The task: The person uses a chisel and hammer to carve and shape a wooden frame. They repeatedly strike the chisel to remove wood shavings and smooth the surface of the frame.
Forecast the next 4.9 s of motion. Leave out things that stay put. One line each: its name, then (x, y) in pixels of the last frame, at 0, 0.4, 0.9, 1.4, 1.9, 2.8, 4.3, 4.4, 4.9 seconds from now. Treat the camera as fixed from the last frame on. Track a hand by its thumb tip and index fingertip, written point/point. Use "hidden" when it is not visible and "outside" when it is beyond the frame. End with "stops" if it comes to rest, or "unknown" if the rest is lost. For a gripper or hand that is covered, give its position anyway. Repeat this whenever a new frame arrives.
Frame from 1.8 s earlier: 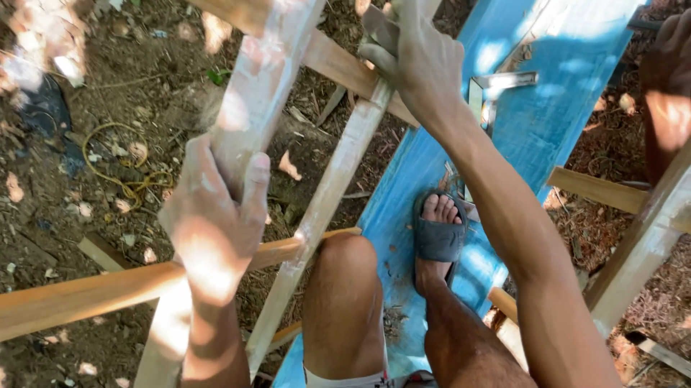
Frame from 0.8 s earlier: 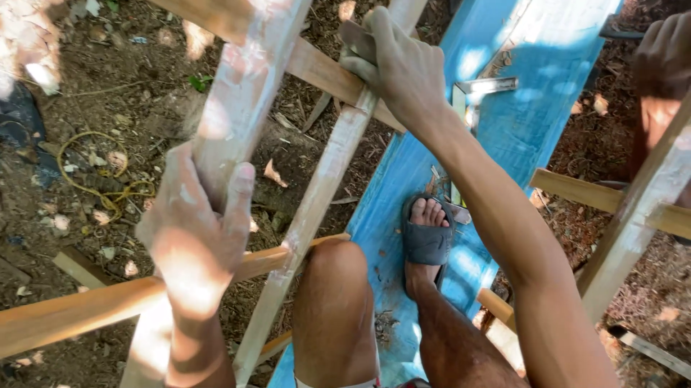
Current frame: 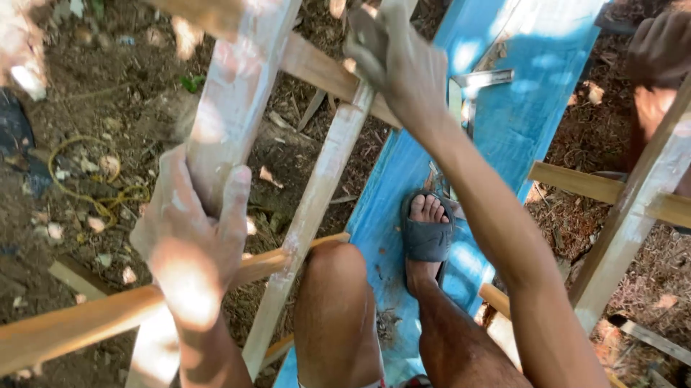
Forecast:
yellow-handled chisel: (482, 168) (482, 168) (482, 168) (482, 168) (482, 168) (482, 168) (375, 197) (359, 199) (329, 187)
folded sandpaper: (368, 34) (384, 63) (399, 26) (409, 54) (397, 105) (348, 174) (405, 169) stops
left hand: (241, 166)/(202, 159) (246, 166)/(204, 155) (245, 166)/(204, 156) (248, 162)/(213, 162) (252, 164)/(213, 159) (249, 163)/(201, 147) (353, 183)/(338, 156) (343, 161)/(324, 135) (343, 125)/(349, 108)
right hand: (352, 50)/(384, 25) (365, 56)/(402, 41) (373, 19)/(409, 9) (382, 49)/(399, 66) (379, 84)/(394, 95) (332, 157)/(346, 157) (393, 186)/(381, 190) (371, 187)/(365, 191) (345, 173)/(337, 186)

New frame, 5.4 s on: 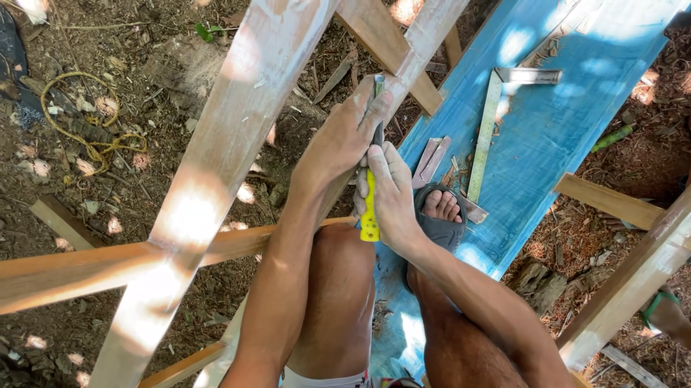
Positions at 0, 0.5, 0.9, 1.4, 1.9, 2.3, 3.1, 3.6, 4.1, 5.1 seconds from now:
yellow-handled chisel: (374, 158) (375, 155) (373, 161) (375, 155) (371, 154) (368, 164) (363, 156) (354, 159) (355, 156) (415, 164)
left hand: (391, 98)/(382, 78) (394, 99)/(380, 71) (395, 102)/(384, 66) (400, 97)/(394, 87) (398, 89)/(389, 71) (396, 102)/(402, 85) (394, 92)/(398, 74) (388, 97)/(404, 80) (395, 91)/(402, 94) (388, 78)/(383, 72)
right hand: (373, 148)/(370, 169) (374, 143)/(372, 166) (372, 148)/(367, 169) (373, 142)/(367, 164) (370, 137)/(363, 158) (366, 147)/(348, 171) (365, 137)/(345, 162) (353, 143)/(336, 163) (354, 137)/(336, 157) (410, 153)/(391, 173)

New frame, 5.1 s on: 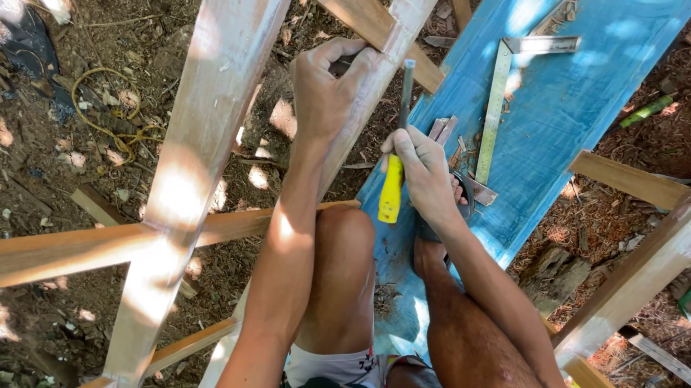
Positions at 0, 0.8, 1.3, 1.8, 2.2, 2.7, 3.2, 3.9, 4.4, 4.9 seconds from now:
yellow-handled chisel: (399, 143) (397, 144) (403, 135) (428, 127) (425, 121) (429, 123) (435, 118) (427, 113) (431, 108) (436, 117)
left hand: (373, 58)/(369, 52) (390, 84)/(390, 77) (389, 78)/(391, 73) (403, 80)/(389, 66) (395, 72)/(390, 70) (401, 77)/(395, 78) (402, 73)/(391, 78) (392, 68)/(394, 70) (392, 69)/(388, 79) (398, 73)/(390, 84)
right hand: (396, 133)/(381, 154) (391, 121)/(380, 155) (394, 115)/(397, 151) (413, 105)/(435, 149) (407, 98)/(433, 140) (412, 102)/(440, 145) (416, 100)/(447, 141) (409, 95)/(439, 137) (411, 95)/(441, 135) (419, 99)/(447, 140)

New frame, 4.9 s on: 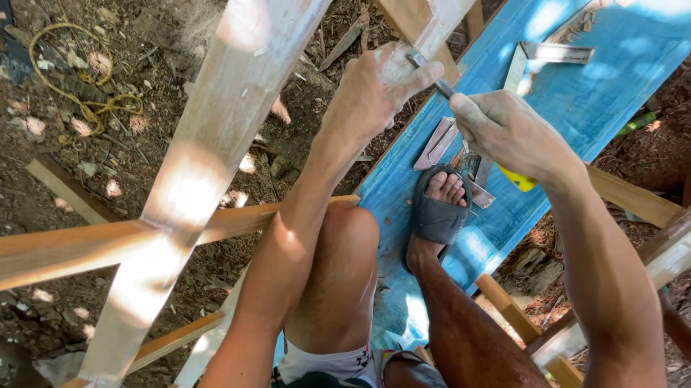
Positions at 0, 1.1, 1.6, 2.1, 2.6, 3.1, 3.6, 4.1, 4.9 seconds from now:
yellow-handled chisel: (471, 120) (467, 108) (470, 108) (466, 100) (496, 139) (450, 160) (426, 161) (434, 168) (401, 145)
left hand: (442, 69)/(422, 78) (439, 66)/(419, 84) (443, 67)/(427, 71) (434, 65)/(424, 67) (421, 53)/(417, 34) (409, 42)/(415, 52) (347, 93)/(362, 92) (376, 92)/(378, 55) (406, 78)/(400, 48)
right hand: (453, 98)/(476, 144) (449, 94)/(482, 138) (453, 95)/(477, 136) (445, 80)/(480, 123) (485, 125)/(485, 163) (446, 143)/(428, 169) (422, 147)/(399, 144) (432, 147)/(406, 145) (397, 118)/(388, 143)

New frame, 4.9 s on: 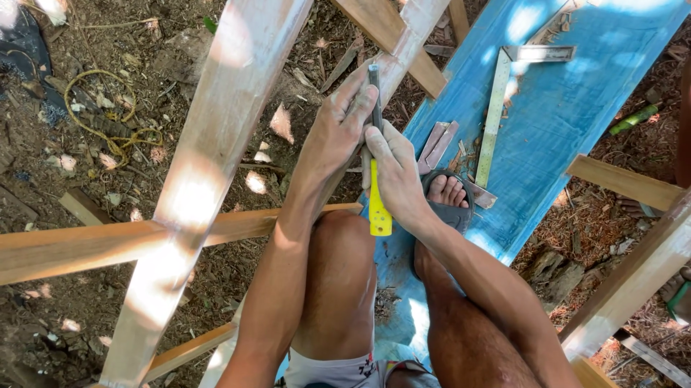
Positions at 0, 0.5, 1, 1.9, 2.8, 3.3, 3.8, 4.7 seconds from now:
yellow-handled chisel: (378, 152) (376, 149) (379, 156) (383, 151) (384, 146) (381, 149) (378, 146) (393, 146)
right hand: (370, 127)/(365, 151) (368, 124)/(365, 147) (371, 130)/(364, 151) (375, 125)/(369, 148) (374, 120)/(371, 146) (374, 123)/(365, 145) (371, 117)/(365, 141) (385, 117)/(369, 143)

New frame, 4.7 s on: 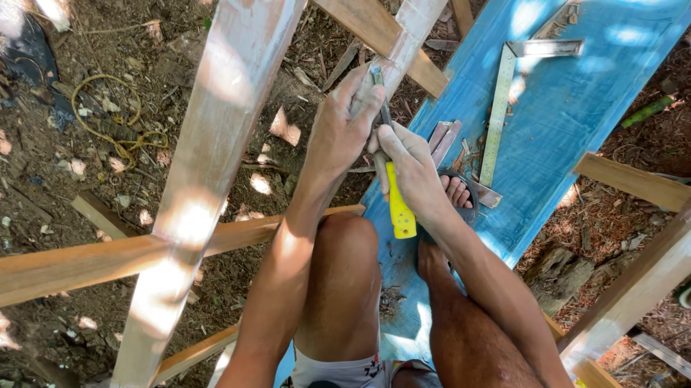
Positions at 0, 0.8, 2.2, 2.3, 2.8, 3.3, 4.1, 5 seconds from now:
yellow-handled chisel: (391, 154) (398, 157) (407, 157) (407, 158) (407, 149) (553, 120) (538, 121) (555, 241)
left hand: (382, 91)/(380, 69) (386, 92)/(383, 72) (395, 92)/(383, 79) (394, 92)/(378, 75) (398, 84)/(387, 71) (381, 62)/(380, 65) (415, 82)/(380, 62) (428, 135)/(419, 107)
right hand: (382, 126)/(367, 152) (386, 128)/(374, 157) (400, 127)/(398, 160) (399, 126)/(396, 160) (399, 114)/(395, 148) (540, 128)/(566, 109) (520, 145)/(538, 129) (541, 238)/(546, 230)

